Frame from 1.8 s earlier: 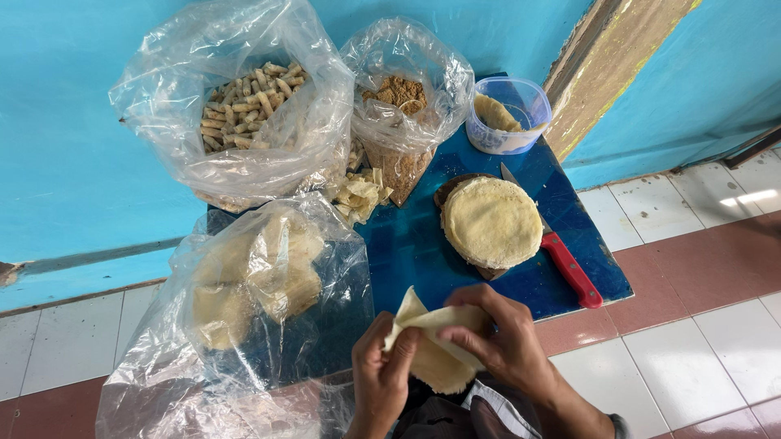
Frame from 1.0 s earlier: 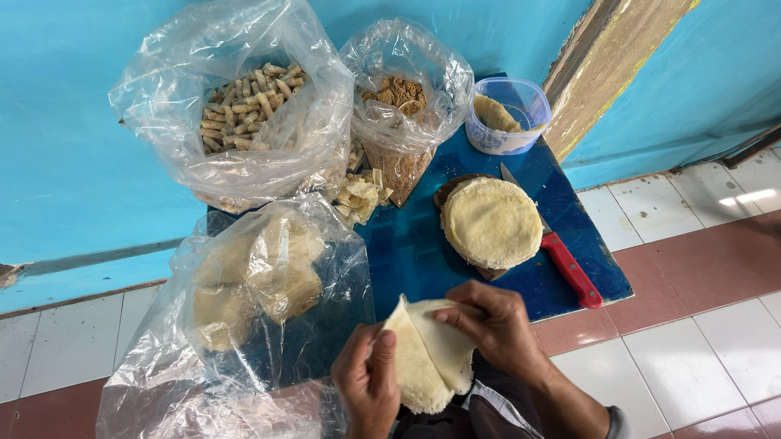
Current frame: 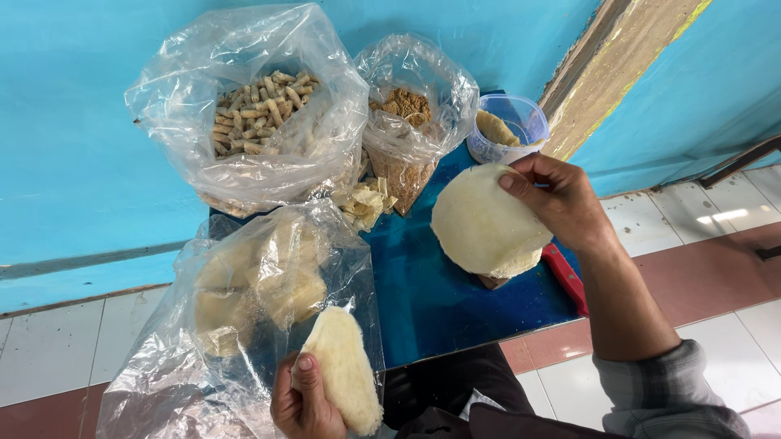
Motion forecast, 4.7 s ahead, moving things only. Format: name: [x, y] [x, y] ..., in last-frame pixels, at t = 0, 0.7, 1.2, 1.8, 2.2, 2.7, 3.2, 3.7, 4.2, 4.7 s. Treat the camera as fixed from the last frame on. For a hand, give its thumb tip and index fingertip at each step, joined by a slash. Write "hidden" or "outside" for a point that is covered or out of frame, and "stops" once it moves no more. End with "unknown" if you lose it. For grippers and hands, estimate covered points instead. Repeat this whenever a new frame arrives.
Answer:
thin round pastry wrapper: [486, 219] [497, 219] [502, 223] [527, 225] stops
thin round pastry wrapper: hidden hidden hidden hidden hidden hidden hidden hidden [464, 318] [509, 273]
thin round pastry wrapper: [342, 368] [357, 352] [387, 353] [476, 313] [476, 304] [476, 299] [481, 311] [491, 317] [451, 323] [359, 347]
left hand: [303, 358]/[317, 353] [328, 336]/[339, 329] [360, 335]/[372, 337] [468, 322]/[464, 294] [481, 328]/[477, 319] [478, 321]/[478, 320] [476, 323]/[478, 319] [475, 324]/[478, 314] [410, 323]/[414, 320] [320, 347]/[324, 345]
right hand: [506, 184]/[504, 183] [508, 186]/[512, 185] [530, 202]/[540, 187] [498, 359]/[495, 324] [493, 346]/[493, 326] [488, 338]/[491, 327] [501, 318]/[499, 314] [491, 310]/[486, 301] [518, 276]/[514, 279] [542, 232]/[539, 233]

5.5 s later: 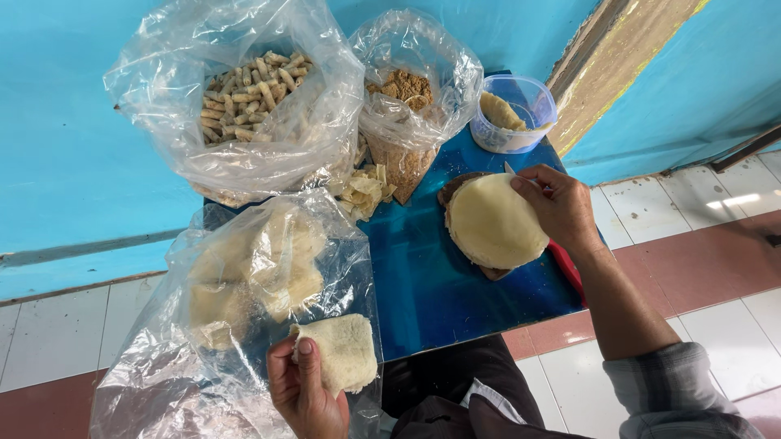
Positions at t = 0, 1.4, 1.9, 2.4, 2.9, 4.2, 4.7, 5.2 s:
thin round pastry wrapper: [497, 219] [510, 227] stops
thin round pastry wrapper: [338, 354] [442, 350] [475, 407] [491, 406] [482, 379] [484, 335] [474, 348] [494, 368]
left hand: [302, 343]/[308, 342] [448, 356]/[442, 340] [482, 416]/[481, 406] [496, 422]/[490, 409] [481, 389]/[472, 377] [495, 358]/[484, 346] [505, 366]/[506, 346] [495, 356]/[493, 347]
right hand: [518, 185]/[522, 179] [463, 365]/[456, 352] [499, 431]/[491, 412] [510, 421]/[505, 407] [502, 412]/[497, 402] [503, 358]/[502, 340] [504, 355]/[487, 344] [514, 354]/[500, 356]

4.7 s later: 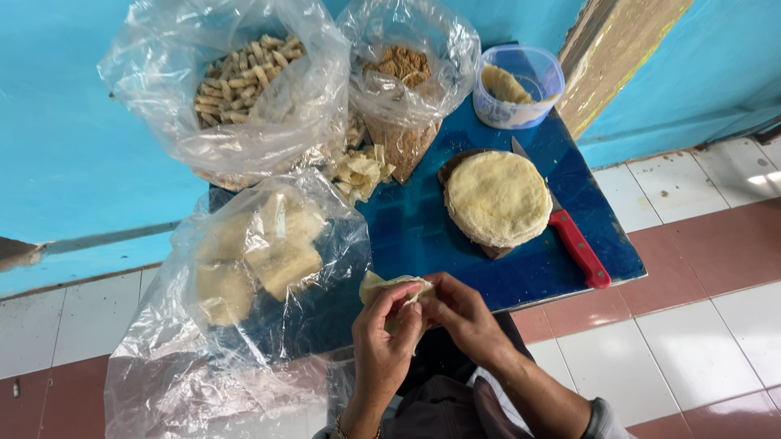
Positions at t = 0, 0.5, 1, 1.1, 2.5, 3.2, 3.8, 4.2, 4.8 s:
thin round pastry wrapper: hidden hidden hidden hidden [448, 284] [485, 188] [488, 190] [510, 189] [510, 189]
thin round pastry wrapper: [393, 290] [416, 311] [420, 306] [419, 313] [366, 302] [356, 302] [368, 291] [455, 271] [542, 250]
left hand: [416, 304]/[418, 285] [412, 297]/[414, 291] [403, 307]/[410, 299] [401, 311]/[405, 297] [319, 308]/[324, 303] [353, 283]/[355, 281] [370, 267]/[373, 271] [464, 269]/[462, 271] [534, 228]/[522, 232]
right hand: [425, 298]/[415, 289] [439, 298]/[429, 302] [430, 294]/[429, 284] [429, 296]/[427, 287] [489, 243]/[487, 240] [503, 139]/[506, 138] [510, 156]/[518, 142] [531, 190]/[537, 152] [583, 241]/[570, 239]

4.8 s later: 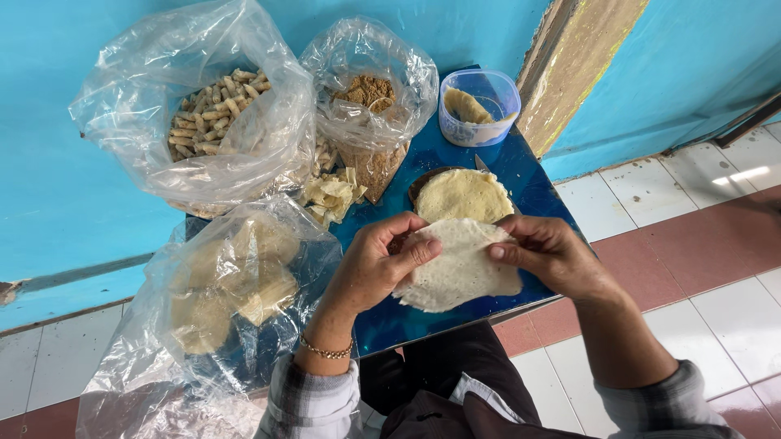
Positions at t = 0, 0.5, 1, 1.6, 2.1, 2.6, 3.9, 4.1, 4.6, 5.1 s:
thin round pastry wrapper: [458, 263] [477, 122] [472, 163] [477, 173] [482, 182] [466, 192] hidden hidden hidden hidden
stack of round pastry wrappers: [464, 207] [464, 207] [464, 207] [464, 207] [466, 208] [463, 209] [498, 193] [484, 209] [463, 200] [459, 200]
left hand: [441, 245]/[435, 248] [465, 142]/[463, 137] [446, 186]/[452, 184] [456, 202]/[457, 187] [464, 188]/[432, 187] [449, 197]/[417, 199] [546, 176]/[572, 115] [507, 174]/[495, 134] [451, 179]/[437, 146] [443, 178]/[426, 140]
right hand: [497, 253]/[488, 251] [515, 154]/[511, 142] [504, 198]/[488, 183] [518, 217]/[495, 196] [523, 194]/[521, 167] [508, 224]/[518, 192] [554, 193]/[535, 157] [543, 182]/[527, 172] [494, 162]/[492, 160] [482, 170]/[491, 143]

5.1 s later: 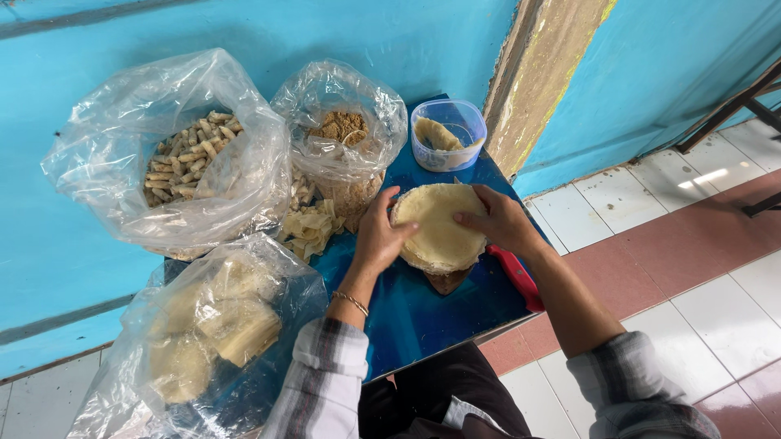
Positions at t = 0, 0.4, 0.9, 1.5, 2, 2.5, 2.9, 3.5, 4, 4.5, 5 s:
stack of round pastry wrappers: [441, 228] [441, 216] [450, 222] [435, 223] [432, 226] [461, 238] [484, 254] [478, 264] [448, 253] [318, 220] [365, 232]
left hand: [418, 224]/[398, 187] [416, 229]/[390, 218] [422, 235]/[415, 240] [397, 238]/[402, 240] [395, 242]/[382, 242] [426, 243]/[417, 249] [445, 252]/[424, 254] [443, 243]/[419, 252] [407, 299]/[392, 275] [290, 299]/[288, 275] [359, 252]/[320, 227]
right hand: [454, 215]/[461, 187] [459, 240]/[456, 209] [446, 253]/[448, 243] [426, 244]/[428, 238] [417, 253]/[422, 246] [449, 279]/[448, 262] [501, 301]/[495, 288] [532, 263]/[536, 244] [477, 273]/[491, 231] [338, 242]/[341, 216] [401, 249]/[408, 227]

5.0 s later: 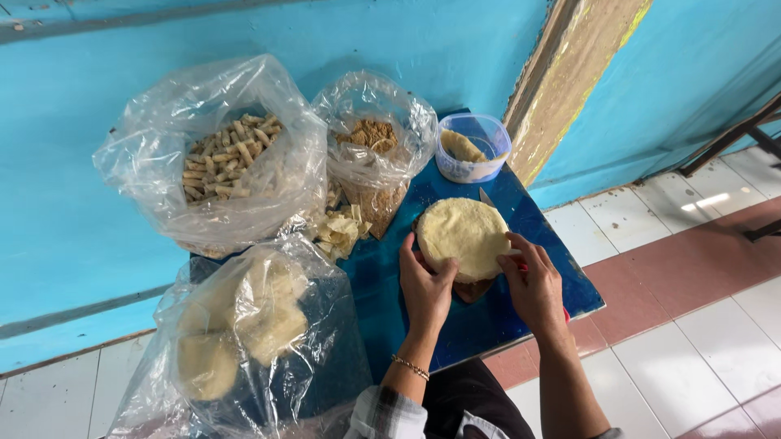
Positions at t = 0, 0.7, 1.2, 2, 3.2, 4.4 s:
stack of round pastry wrappers: [464, 239] [502, 241] [511, 245] [537, 284] [623, 315] [533, 296]
left hand: [456, 258]/[413, 232] [491, 256]/[451, 230] [505, 267]/[472, 238] [477, 339]/[446, 304] [556, 290]/[522, 288] [483, 268]/[462, 270]
right hand: [501, 257]/[507, 235] [554, 270]/[565, 246] [519, 306]/[522, 293] [523, 321]/[522, 307] [603, 398]/[606, 340] [503, 360]/[518, 311]

